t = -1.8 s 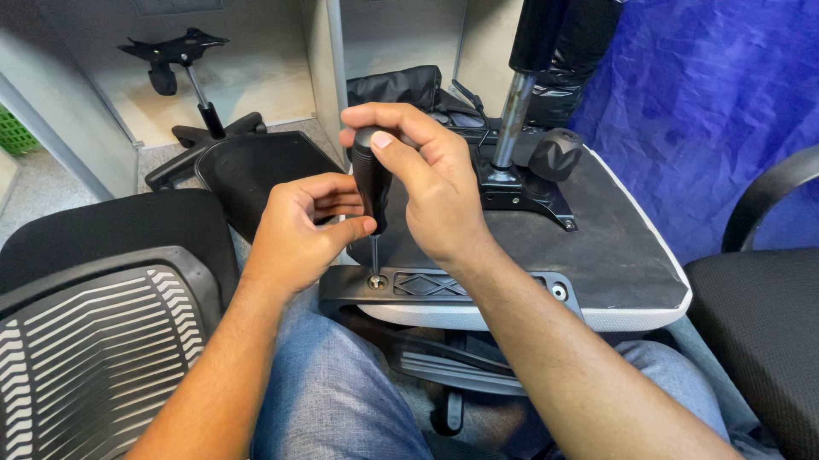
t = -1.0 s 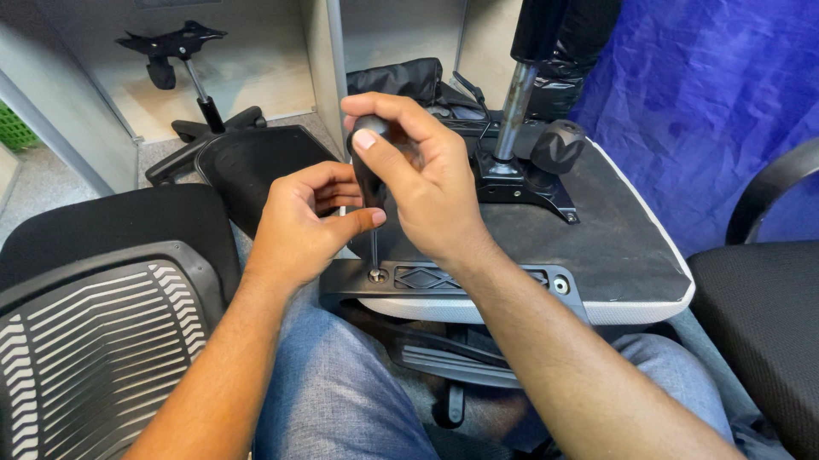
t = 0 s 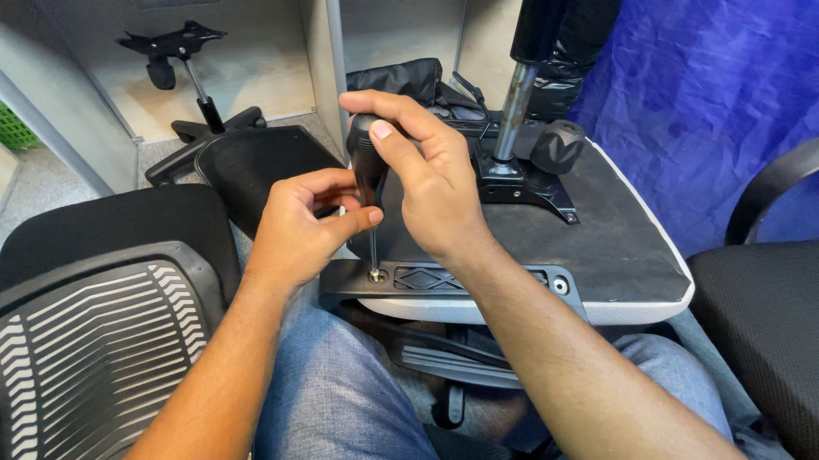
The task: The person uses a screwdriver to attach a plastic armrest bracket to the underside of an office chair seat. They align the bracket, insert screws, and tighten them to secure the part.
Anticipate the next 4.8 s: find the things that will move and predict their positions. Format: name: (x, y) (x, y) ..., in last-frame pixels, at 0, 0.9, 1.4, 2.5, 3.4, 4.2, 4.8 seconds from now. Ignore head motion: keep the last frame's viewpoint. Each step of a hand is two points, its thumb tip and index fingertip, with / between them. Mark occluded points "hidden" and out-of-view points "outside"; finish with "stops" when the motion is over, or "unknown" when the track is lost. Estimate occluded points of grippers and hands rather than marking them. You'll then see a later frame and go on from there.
black-handled flathead screwdriver: (370, 195) (372, 194) (366, 193) (371, 192) (370, 198) (343, 231) (338, 245)
left hand: (381, 220)/(374, 187) (378, 217)/(380, 193) (375, 215)/(376, 187) (384, 215)/(372, 180) (388, 231)/(371, 200) (352, 209)/(350, 225) (346, 223)/(343, 239)
right hand: (373, 126)/(344, 100) (361, 139)/(346, 93) (360, 136)/(340, 90) (369, 131)/(351, 92) (355, 136)/(344, 102) (363, 275)/(386, 270) (371, 276)/(391, 271)

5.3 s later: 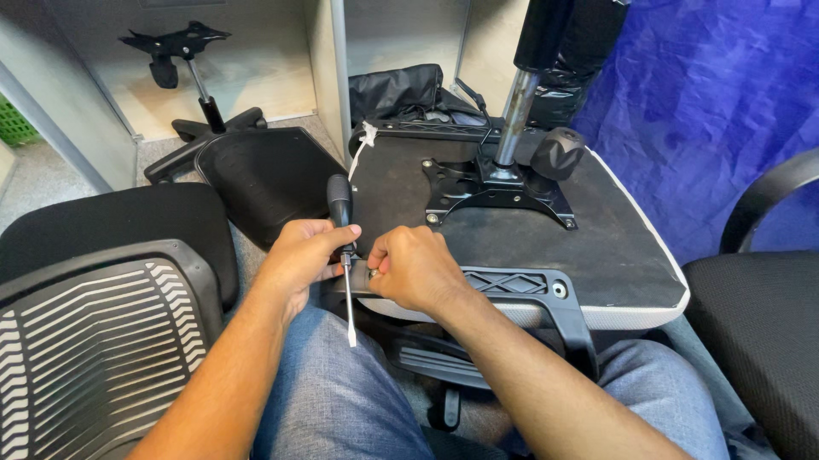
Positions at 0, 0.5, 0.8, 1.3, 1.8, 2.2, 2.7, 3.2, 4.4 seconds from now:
black-handled flathead screwdriver: (344, 249) (345, 252) (345, 253) (346, 253) (345, 252) (345, 253) (346, 255) (362, 257) (620, 252)
small metal screw: (374, 272) (375, 273) (376, 274) hidden hidden hidden hidden (391, 253) hidden
left hand: (356, 227)/(347, 244) (357, 229)/(349, 246) (357, 229)/(351, 246) (360, 231)/(349, 248) (359, 230)/(350, 248) (358, 232)/(349, 250) (359, 234)/(350, 252) (373, 237)/(365, 253) (627, 254)/(617, 258)
right hand: (376, 279)/(377, 268) (373, 273)/(390, 272) (377, 277)/(385, 272) (371, 274)/(393, 270) (374, 273)/(371, 268) (368, 273)/(390, 267) (376, 273)/(375, 278) (402, 251)/(398, 243) (636, 260)/(635, 249)

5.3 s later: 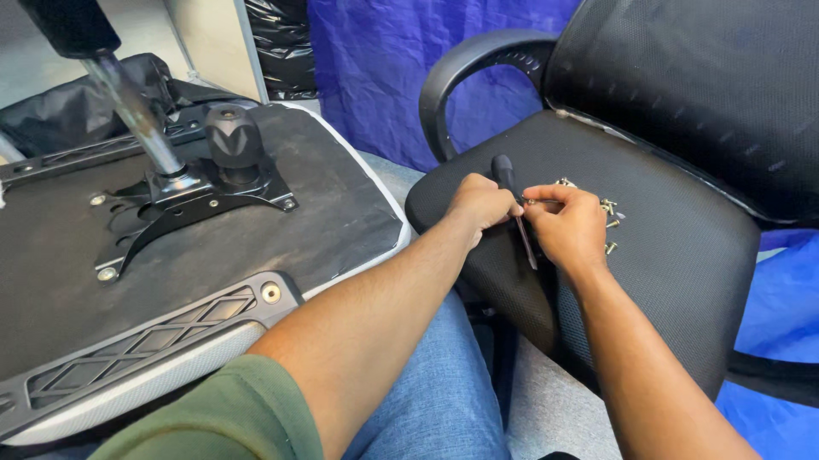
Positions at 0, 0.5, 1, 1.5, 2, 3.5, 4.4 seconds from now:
black-handled flathead screwdriver: (514, 204) (524, 214) (523, 213) (535, 217) stops
black plastic armrest with lattice bracket: (154, 342) (154, 342) (154, 342) (154, 342) (140, 373) outside outside
left hand: (516, 210)/(512, 208) (516, 205)/(514, 199) (516, 230)/(496, 181) (377, 284)/(355, 211) (173, 397)/(169, 322) outside outside
right hand: (529, 206)/(529, 192) (549, 201)/(546, 191) (557, 198)/(560, 190) (380, 246)/(377, 214) (271, 351)/(269, 274) (118, 342)/(120, 306) (150, 327)/(149, 312)

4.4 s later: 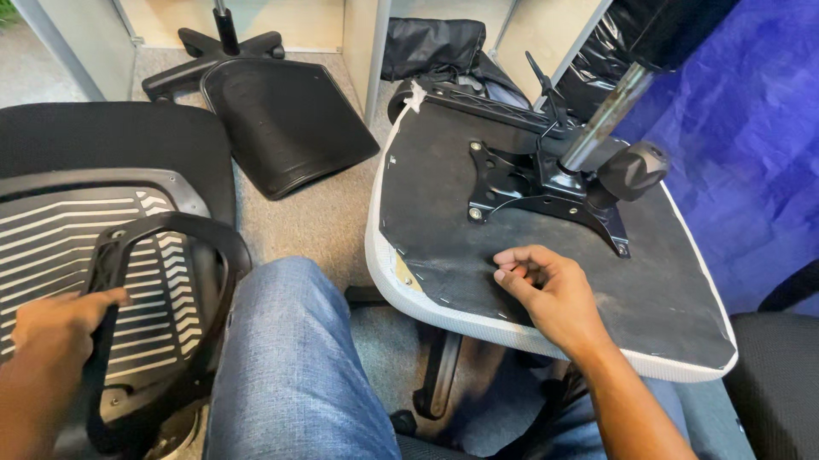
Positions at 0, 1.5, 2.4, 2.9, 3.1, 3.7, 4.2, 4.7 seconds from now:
black plastic armrest with lattice bracket: (147, 326) hidden (280, 281) stops
office chair seat with gas lift: (544, 230) (543, 228) (536, 225) (540, 229) (545, 230) (533, 232) (523, 238) (533, 239)
left hand: (119, 303)/(75, 310) (375, 207)/(369, 187) (404, 224)/(364, 183) (412, 242)/(371, 200) (416, 251)/(374, 214) (466, 315)/(400, 281) (539, 417)/(501, 369) (382, 225)/(355, 182)
right hand: (499, 276)/(497, 262) (569, 291)/(589, 270) (641, 283)/(676, 273) (653, 286)/(674, 276) (632, 283)/(654, 269) (643, 260)/(652, 244) (601, 248)/(629, 226) (605, 307)/(640, 277)

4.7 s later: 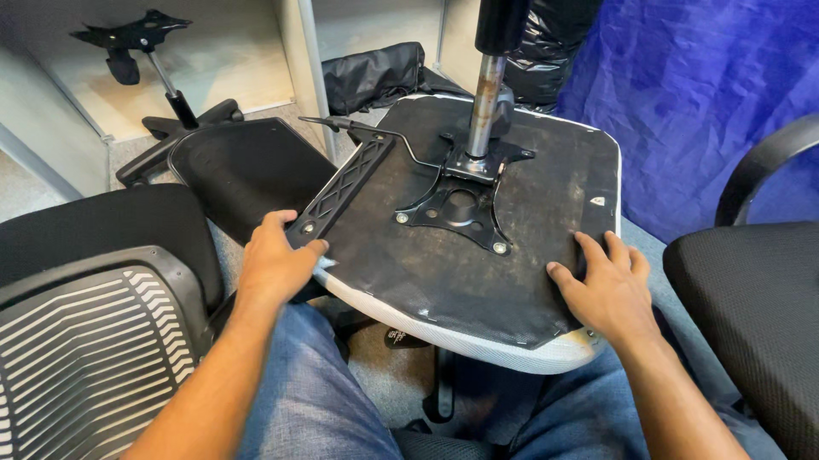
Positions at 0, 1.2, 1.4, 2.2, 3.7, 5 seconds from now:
office chair seat with gas lift: (467, 224) (482, 216) (479, 211) (474, 210) (461, 216) (439, 204)
left hand: (323, 245)/(291, 212) (355, 292)/(330, 264) (370, 289)/(338, 265) (419, 314)/(356, 282) (563, 415)/(511, 357) (294, 232)/(283, 232)
right hand: (552, 271)/(582, 234) (571, 281)/(645, 256) (581, 258)/(622, 232) (596, 234)/(627, 224) (558, 270)/(621, 243) (566, 252)/(603, 213)

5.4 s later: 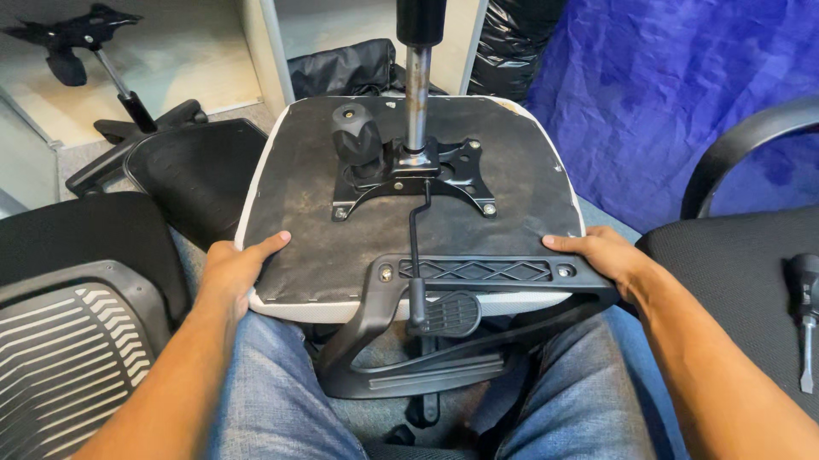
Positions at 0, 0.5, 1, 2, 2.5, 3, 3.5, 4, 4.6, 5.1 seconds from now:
black-handled flathead screwdriver: (807, 313) (807, 313) (807, 313) (807, 313) (807, 313) (807, 313) (807, 313) (807, 313) (809, 299) (809, 290)
left hand: (284, 237)/(277, 244) (285, 227)/(275, 222) (292, 224)/(278, 223) (289, 226)/(281, 230) (287, 232)/(268, 233) (287, 232)/(265, 228) (285, 230)/(256, 231) (281, 237)/(243, 225) (278, 248)/(248, 228) (363, 221)/(360, 197)
right hand: (547, 242)/(550, 256) (560, 251)/(564, 254) (563, 255)/(564, 266) (562, 239)/(559, 255) (563, 240)/(563, 253) (571, 237)/(567, 244) (565, 231)/(570, 237) (586, 225)/(595, 226) (725, 256)/(725, 251) (778, 305)/(782, 283)

